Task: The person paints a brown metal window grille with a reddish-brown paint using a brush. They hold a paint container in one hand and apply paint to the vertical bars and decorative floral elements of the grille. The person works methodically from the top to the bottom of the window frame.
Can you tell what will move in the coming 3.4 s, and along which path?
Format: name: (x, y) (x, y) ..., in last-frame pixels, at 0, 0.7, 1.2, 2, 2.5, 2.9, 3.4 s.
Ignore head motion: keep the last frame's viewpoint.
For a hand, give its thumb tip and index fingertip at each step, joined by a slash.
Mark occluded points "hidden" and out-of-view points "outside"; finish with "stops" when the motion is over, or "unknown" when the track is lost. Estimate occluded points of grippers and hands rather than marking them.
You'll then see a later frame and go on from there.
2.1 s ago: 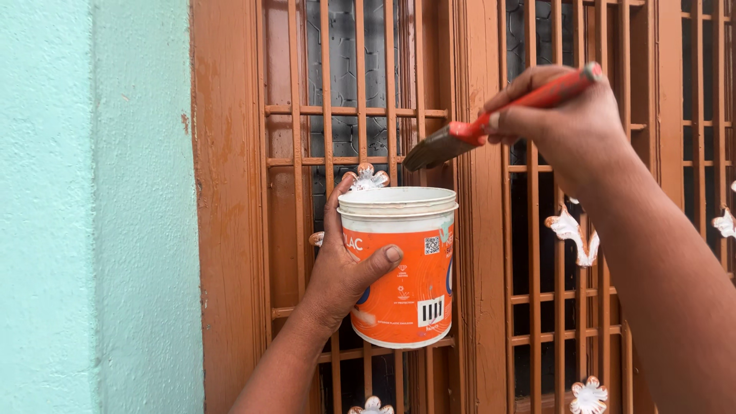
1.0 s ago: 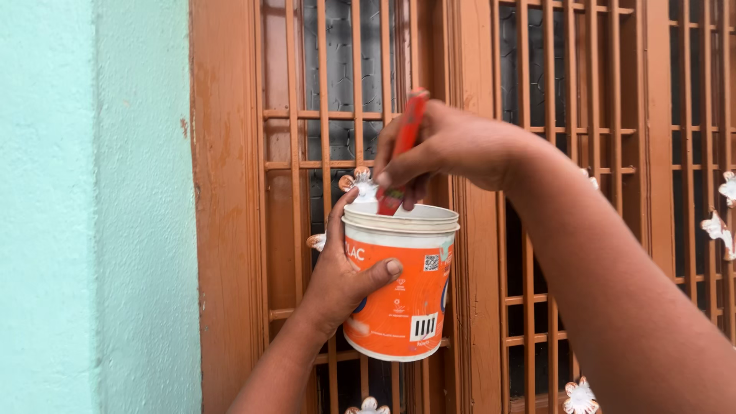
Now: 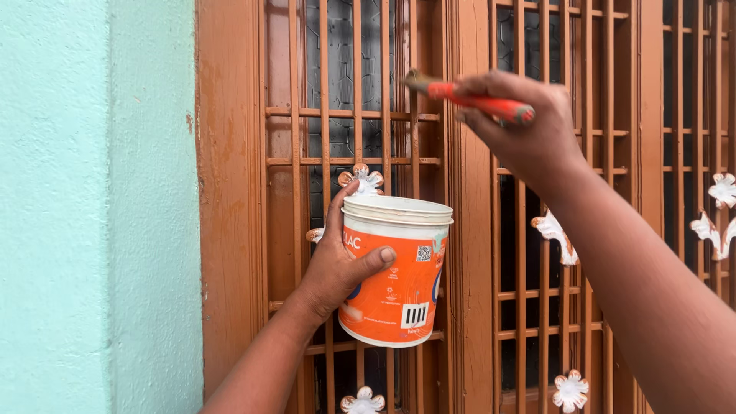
orange and white paint tub: (393, 271) (406, 246) (396, 252) (393, 253) stops
red-handled paintbrush: (462, 95) (510, 113) (468, 42) (444, 48) (447, 29) (439, 38) (452, 45)
left hand: (394, 252)/(353, 183) (406, 221)/(366, 162) (388, 232)/(357, 170) (382, 235)/(354, 171) stops
right hand: (460, 108)/(458, 93) (504, 119)/(513, 106) (470, 30)/(480, 31) (443, 23)/(455, 28) (436, 24)/(446, 29) (430, 36)/(438, 38) (462, 45)/(473, 39)

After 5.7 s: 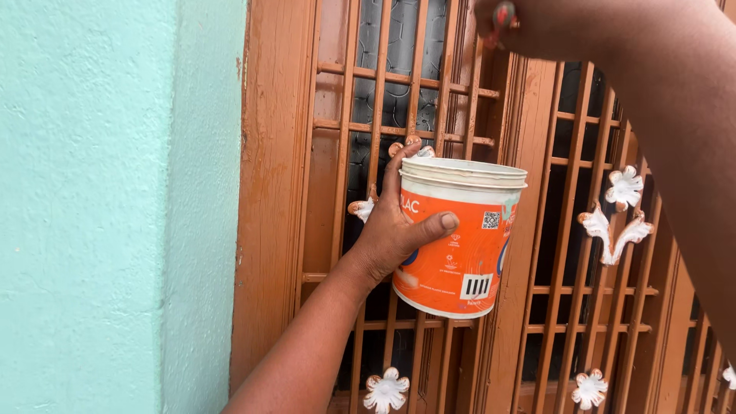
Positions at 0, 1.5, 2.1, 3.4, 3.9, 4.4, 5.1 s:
orange and white paint tub: (455, 237) (461, 245) (463, 245) (511, 239) (513, 240) (512, 245) (509, 283)
red-handled paintbrush: (496, 29) (620, 8) (621, 96) outside (645, 92) (642, 139) (719, 147)
left hand: (453, 221)/(414, 146) (463, 229)/(419, 153) (465, 231)/(422, 154) (529, 222)/(470, 143) (534, 217)/(470, 148) (535, 227)/(467, 153) (527, 269)/(461, 193)
right hand: (491, 31)/(494, 29) outside (615, 90)/(622, 87) outside (648, 103)/(650, 90) (649, 152)/(652, 141) (728, 142)/(725, 135)

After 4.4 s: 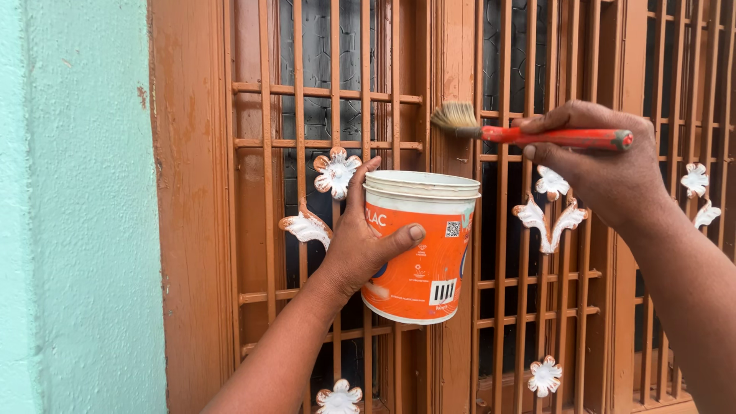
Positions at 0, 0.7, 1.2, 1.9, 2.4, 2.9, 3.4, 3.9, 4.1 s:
orange and white paint tub: (416, 247) (415, 285) (412, 285) (410, 286) (410, 285) (411, 286) stops
red-handled paintbrush: (523, 135) (589, 136) (558, 45) (543, 29) (551, 121) (553, 169) (557, 167) (506, 72) (514, 50)
left hand: (425, 229)/(375, 160) (417, 271)/(376, 199) (410, 274)/(372, 201) (405, 277)/(372, 201) stops
right hand: (531, 146)/(531, 136) (595, 131)/(594, 124) (580, 27)/(603, 10) (557, 25)/(564, 18) (549, 111)/(554, 113) (552, 162)/(557, 163) (563, 164)/(558, 155) (519, 57)/(539, 32) (522, 30)/(532, 21)

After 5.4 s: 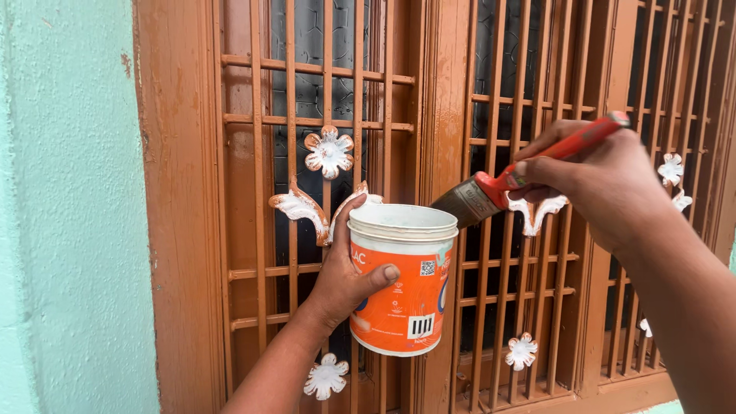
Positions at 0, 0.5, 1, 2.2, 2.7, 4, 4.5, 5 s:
orange and white paint tub: (400, 279) (403, 297) (405, 302) (408, 374) (389, 392) (361, 247) (349, 249) (346, 248)
red-handled paintbrush: (523, 173) (552, 88) (545, 176) (412, 348) (441, 368) (476, 109) (428, 139) (423, 158)
left hand: (396, 271)/(364, 196) (400, 295)/(361, 215) (403, 298)/(362, 220) (419, 406)/(361, 304) outside/(337, 336) (379, 230)/(318, 158) (356, 231)/(311, 162) (349, 231)/(308, 163)
right hand: (526, 166)/(527, 159) (556, 78)/(562, 71) (550, 177)/(555, 177) (412, 364)/(402, 355) (443, 384)/(434, 377) (473, 99)/(479, 99) (414, 131)/(425, 140) (412, 148)/(425, 158)

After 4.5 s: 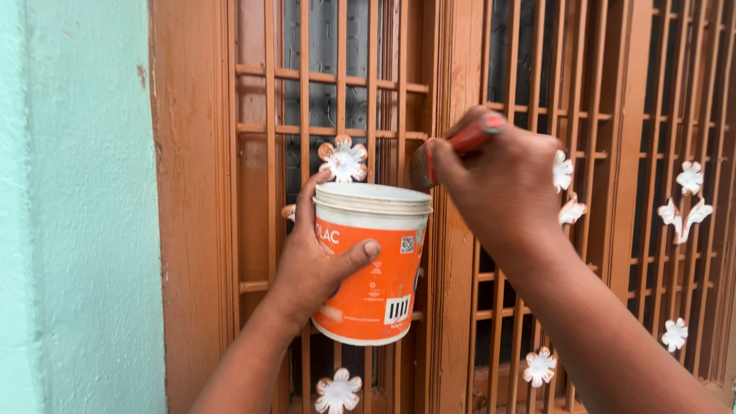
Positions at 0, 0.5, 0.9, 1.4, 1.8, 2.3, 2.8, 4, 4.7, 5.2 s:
orange and white paint tub: (368, 263) (365, 262) (362, 264) (357, 265) (352, 267) (349, 270) (352, 270) (375, 282) (387, 326) (397, 348)
red-handled paintbrush: (451, 149) (444, 168) (441, 184) (447, 212) (458, 223) (433, 210) (506, 249) (499, 255) (505, 331) (533, 289)
left hand: (377, 245)/(328, 173) (370, 245)/(324, 174) (368, 249)/(323, 175) (357, 250)/(318, 175) (344, 253)/(315, 177) (344, 256)/(312, 178) (343, 259)/(316, 177) (374, 277)/(336, 197) (388, 318)/(346, 235) (403, 346)/(348, 268)
right hand: (437, 141)/(448, 150) (434, 159)/(447, 169) (428, 175)/(439, 185) (439, 199)/(450, 208) (451, 211)/(462, 220) (428, 222)/(422, 204) (502, 261)/(500, 253) (499, 260)/(506, 254) (512, 343)/(517, 328) (530, 288)/(533, 284)

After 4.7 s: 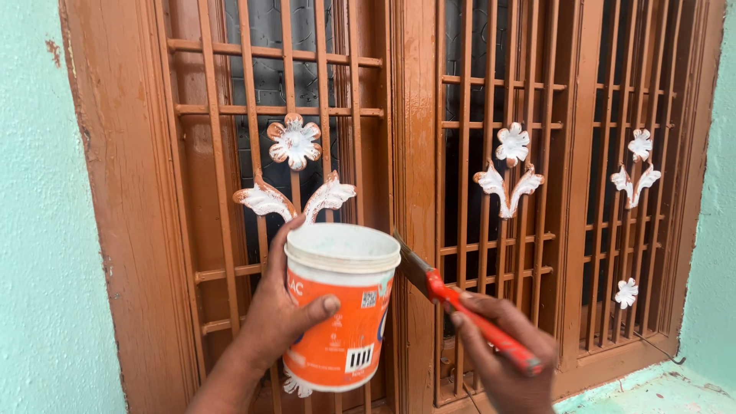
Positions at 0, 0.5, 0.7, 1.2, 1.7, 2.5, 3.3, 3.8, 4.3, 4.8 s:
orange and white paint tub: (338, 307) (351, 328) (362, 330) (383, 337) (384, 340) (393, 348) (405, 354) (405, 365) (404, 373) (408, 388)
red-handled paintbrush: (458, 304) (483, 262) (486, 221) (484, 234) (465, 313) (534, 210) (519, 272) (509, 328) (493, 360) (488, 387)
left hand: (334, 299)/(298, 219) (353, 326)/(304, 252) (366, 327)/(315, 256) (396, 341)/(335, 271) (392, 346)/(336, 276) (400, 357)/(340, 292) (416, 365)/(347, 304) (417, 382)/(349, 325) (414, 395)/(349, 333) (420, 408)/(353, 350)
right hand: (464, 314)/(469, 300) (480, 260)/(484, 257) (481, 216)/(486, 210) (487, 244)/(492, 228) (474, 329)/(475, 317) (537, 213)/(541, 207) (531, 279)/(532, 269) (517, 335)/(519, 326) (507, 362)/(499, 352) (508, 386)/(494, 384)

